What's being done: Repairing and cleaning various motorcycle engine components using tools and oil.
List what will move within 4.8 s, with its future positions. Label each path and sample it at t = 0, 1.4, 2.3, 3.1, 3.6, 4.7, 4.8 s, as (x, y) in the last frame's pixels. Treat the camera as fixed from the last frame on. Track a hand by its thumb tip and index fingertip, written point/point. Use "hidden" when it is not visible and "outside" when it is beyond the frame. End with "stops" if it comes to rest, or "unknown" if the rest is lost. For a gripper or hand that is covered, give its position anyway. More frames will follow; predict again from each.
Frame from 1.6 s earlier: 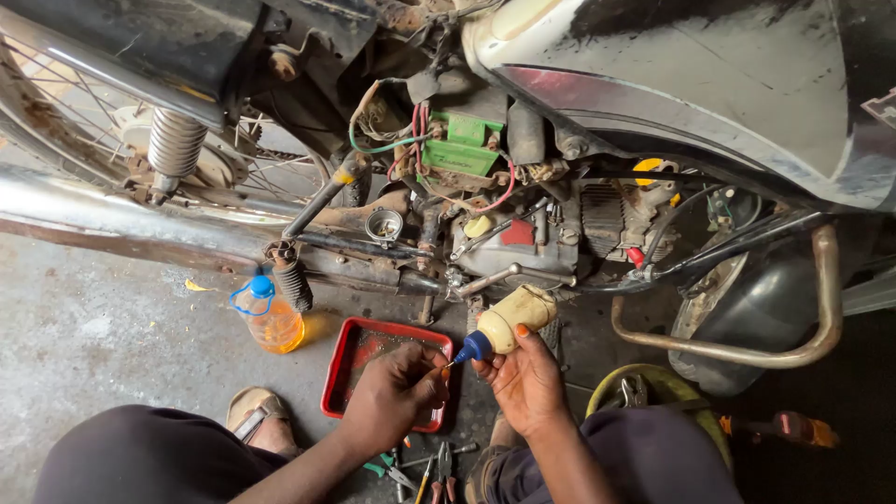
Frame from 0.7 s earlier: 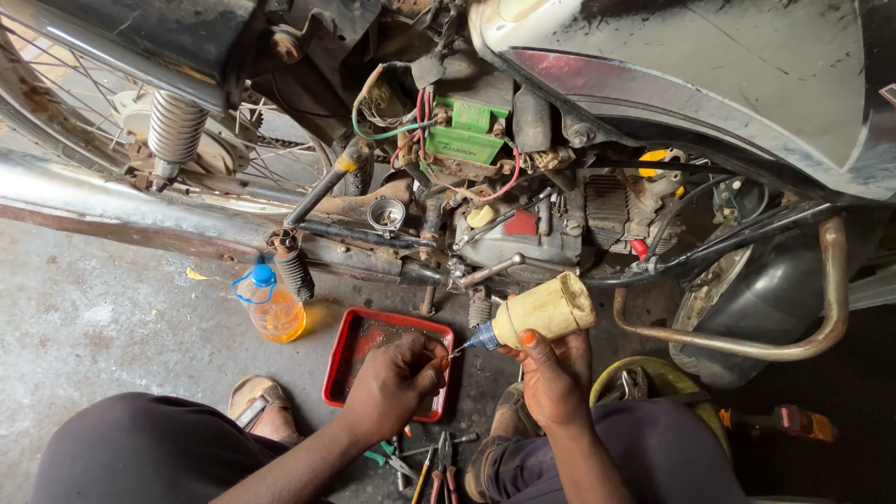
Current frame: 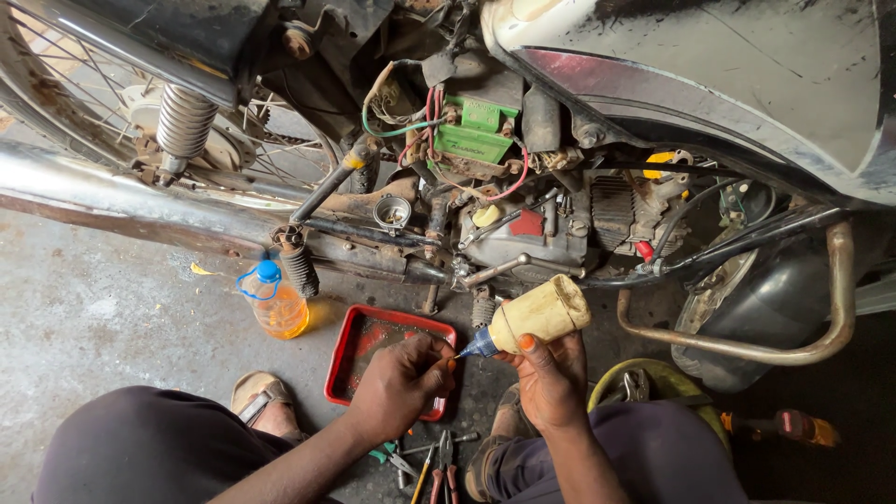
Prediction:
right hand: (528, 339)/(535, 301) (524, 340)/(524, 302) (519, 340)/(520, 304) (524, 342)/(531, 302) (521, 341)/(527, 302) (513, 340)/(517, 304) (514, 341)/(524, 300)

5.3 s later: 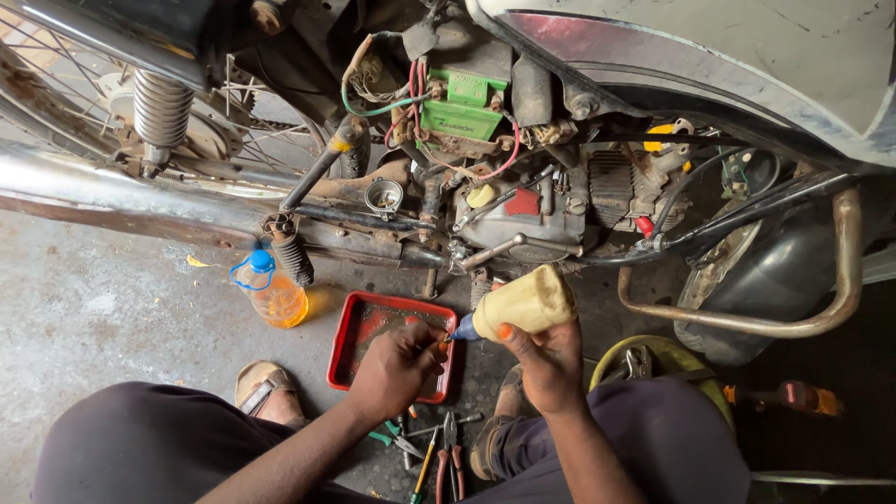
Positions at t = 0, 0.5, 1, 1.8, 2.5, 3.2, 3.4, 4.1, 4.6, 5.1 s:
cream squeeze bottle with blue nozzle: (521, 304) (560, 280) (548, 281) (462, 324) (442, 334) (425, 355) (423, 357) (422, 350) stops
small flat red piece: (522, 202) (522, 202) (522, 202) (522, 202) (522, 202) (522, 202) (522, 202) (528, 230) (564, 217) (599, 204)
metal kick-start lever: (491, 252) (491, 252) (491, 252) (491, 252) (491, 252) (511, 304) (507, 296) stops
left hand: (439, 351)/(441, 346) (429, 339)/(440, 327) (380, 217)/(378, 215) (388, 195)/(382, 189) (415, 199)/(411, 193) (538, 276)/(507, 285) (536, 240)/(518, 244) (525, 215)/(509, 225) (616, 217)/(597, 212) (535, 212)/(517, 223)
right hand: (506, 328)/(521, 281) (564, 294)/(558, 277) (556, 289)/(542, 278) (464, 324)/(454, 314) (442, 334)/(441, 322) (421, 352)/(422, 336) (417, 355)/(421, 339) (416, 354)/(417, 338) (418, 340)/(412, 333) (420, 354)/(420, 335)

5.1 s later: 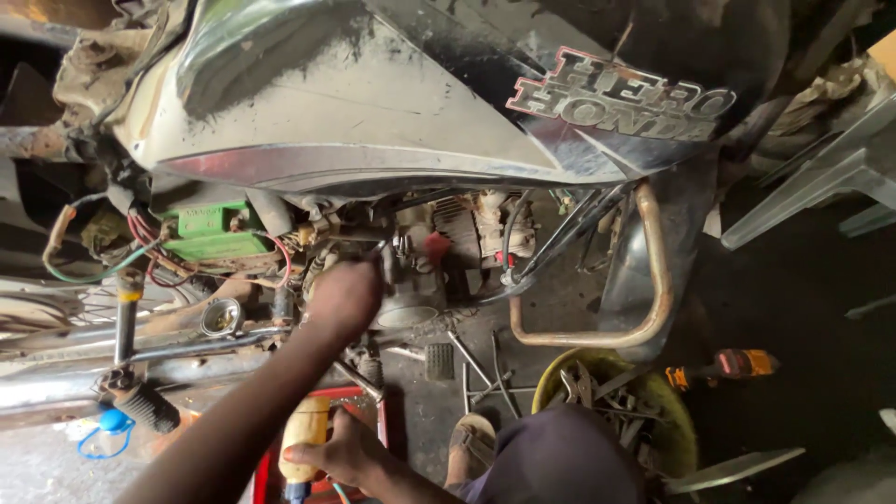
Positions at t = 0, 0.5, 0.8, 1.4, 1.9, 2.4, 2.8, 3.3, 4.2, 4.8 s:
cream squeeze bottle with blue nozzle: (304, 441) (310, 441) (304, 437) (308, 435) (311, 434) (327, 394) (355, 366) (350, 381) (379, 364) (373, 366)
small silver metal pin: hidden hidden hidden hidden hidden hidden hidden (295, 420) (284, 420) (275, 422)
left hand: (378, 272)/(371, 285) (384, 272)/(379, 287) (373, 275)/(364, 292) (378, 265)/(370, 293) (287, 367)/(286, 352) (253, 410)/(264, 433) (282, 425)/(289, 440) (279, 413)/(293, 432) (269, 425)/(281, 404) (261, 424)/(276, 404)
right hand: (290, 453)/(300, 428) (295, 450)/(314, 424) (290, 447)/(314, 429) (292, 444)/(321, 421) (297, 439)/(309, 428) (330, 405)/(325, 382) (345, 396)/(364, 340) (338, 411)/(360, 349) (375, 391)/(390, 336) (372, 392)/(382, 342)

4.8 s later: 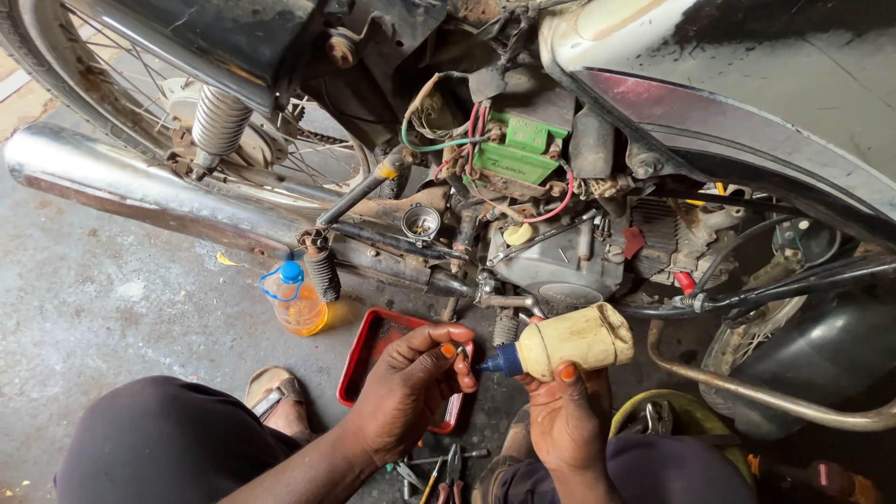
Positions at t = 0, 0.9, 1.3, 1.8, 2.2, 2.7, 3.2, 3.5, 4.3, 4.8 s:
cream squeeze bottle with blue nozzle: (567, 343) (569, 343) (570, 342) (568, 343) (567, 343) (568, 343) (592, 356) (576, 351) (725, 335) (743, 344)
small silver metal pin: (461, 351) (461, 357) (466, 364) (471, 375) (472, 377) (472, 377) (481, 376) (477, 368) hidden hidden
left hand: (448, 348)/(466, 336) (452, 350)/(463, 351) (457, 366)/(455, 360) (465, 384)/(460, 377) (466, 390)/(462, 382) (466, 394)/(464, 384) (471, 376)/(475, 378) (470, 367)/(464, 386) (516, 280)/(517, 277) (565, 244)/(560, 238)
right hand: (569, 369)/(573, 323) (573, 367)/(575, 321) (573, 368)/(574, 324) (572, 369)/(578, 319) (570, 369)/(577, 317) (569, 370)/(577, 318) (589, 384)/(607, 326) (569, 380)/(596, 324) (747, 350)/(713, 315) (768, 365)/(730, 324)

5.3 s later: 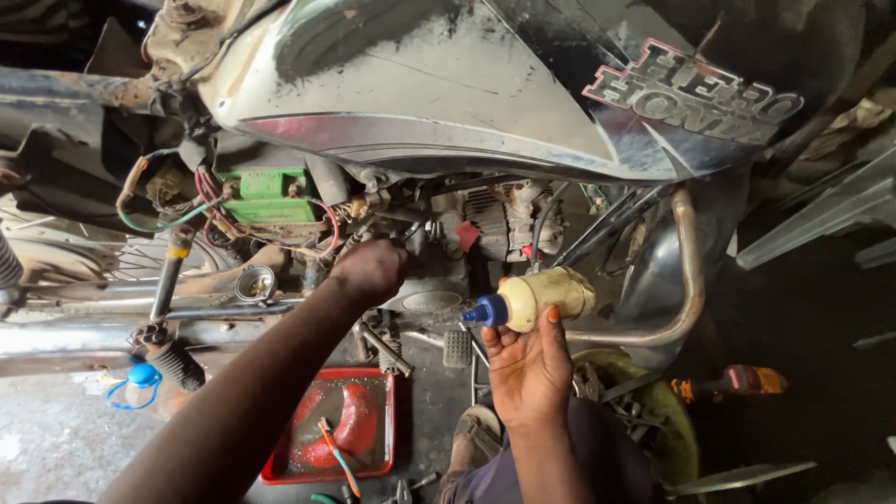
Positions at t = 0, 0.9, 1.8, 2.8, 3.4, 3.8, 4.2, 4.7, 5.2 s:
cream squeeze bottle with blue nozzle: (539, 300) (451, 294) (478, 285) (479, 315) (485, 306) (434, 324) (399, 423) (347, 436) (10, 426)
cream plastic carburetor float: (338, 264) (338, 264) (338, 264) (338, 264) (352, 254) (251, 345) (226, 404) (224, 403) (249, 407)
left hand: (399, 261)/(393, 279) (405, 286)/(403, 284) (391, 270)/(393, 271) (256, 347)/(251, 336) (354, 265)/(346, 270) (273, 359)/(255, 341) (249, 416)/(240, 386) (219, 402)/(244, 376) (246, 408)/(271, 380)
right hand: (556, 312)/(528, 283) (469, 293)/(494, 274) (522, 284)/(504, 269) (549, 309)/(510, 285) (546, 296)/(514, 278) (491, 302)/(473, 302) (419, 407)/(439, 420) (380, 420)/(393, 434) (240, 398)/(257, 346)

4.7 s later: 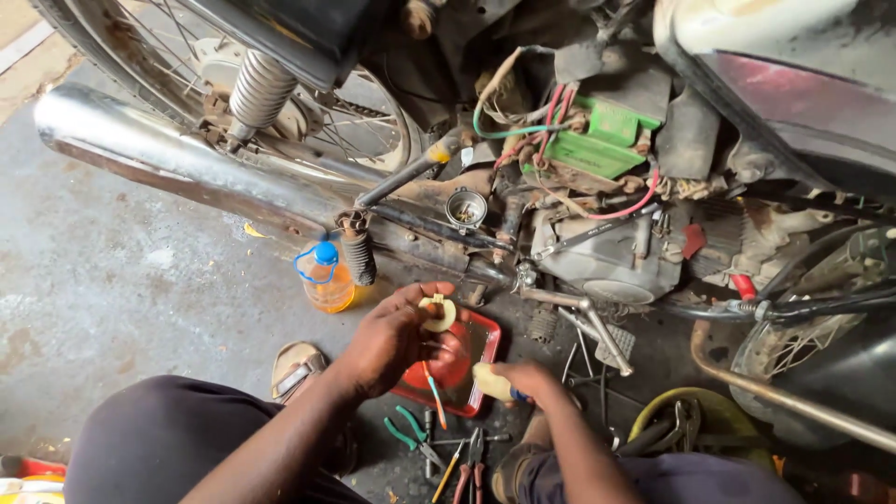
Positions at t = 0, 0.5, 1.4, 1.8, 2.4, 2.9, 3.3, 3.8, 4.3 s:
cream squeeze bottle with blue nozzle: (498, 382) (554, 327) (510, 375) (504, 377) (509, 368) stops
cream plastic carburetor float: (437, 312) (448, 322) (443, 319) (451, 316) (447, 297) (426, 277) (437, 290) (455, 304) (455, 308)
orange and teal toothbrush: (434, 392) (434, 392) (434, 392) (434, 392) (436, 358) (476, 344) (450, 367) (452, 353) (441, 353)
left hand: (428, 308)/(449, 291) (443, 322)/(462, 303) (443, 306)/(443, 300) (447, 313)/(446, 317) (438, 299)/(449, 297) (424, 273)/(429, 263) (443, 292)/(443, 264) (432, 278)/(466, 286) (420, 280)/(471, 296)
right hand: (491, 368)/(494, 384) (536, 336)/(540, 282) (519, 357)/(503, 374) (502, 372)/(513, 364) (442, 378)/(442, 369) (497, 385)/(496, 329) (474, 396)/(467, 341) (473, 371)/(476, 315) (463, 382)/(468, 324)

